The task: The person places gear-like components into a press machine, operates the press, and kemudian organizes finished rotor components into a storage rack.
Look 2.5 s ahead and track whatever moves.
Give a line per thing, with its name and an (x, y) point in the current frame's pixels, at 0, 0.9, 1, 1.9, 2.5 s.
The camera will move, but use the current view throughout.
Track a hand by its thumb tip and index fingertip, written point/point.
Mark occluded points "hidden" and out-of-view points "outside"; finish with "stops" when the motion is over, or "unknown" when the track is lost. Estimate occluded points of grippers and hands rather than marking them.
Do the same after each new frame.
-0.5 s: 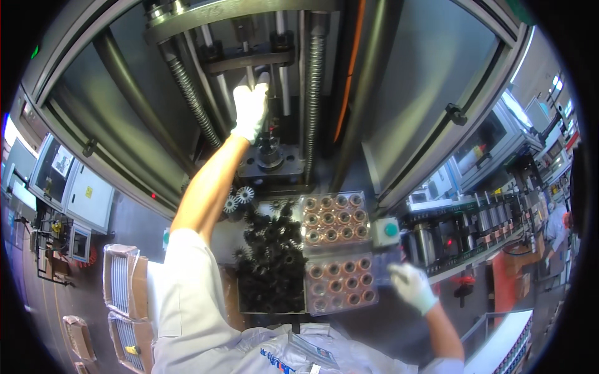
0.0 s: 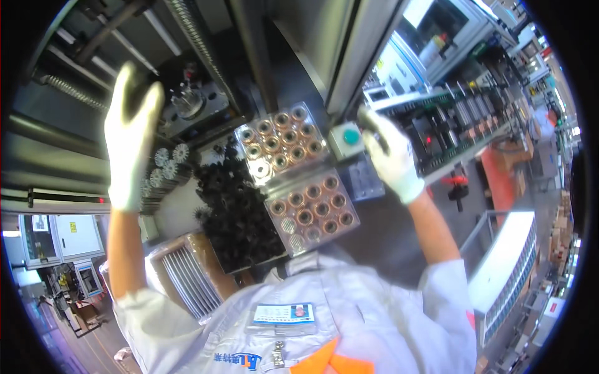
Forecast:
copper commutator ring: hidden (308, 209) (311, 209) (246, 341) outside
left hand: (156, 85)/(139, 70) (311, 237)/(313, 230) (312, 239)/(314, 230) (251, 347)/(243, 338) outside
right hand: (369, 136)/(366, 111) (361, 175)/(360, 157) (367, 181)/(365, 164) (230, 331)/(214, 335) (236, 372)/outside

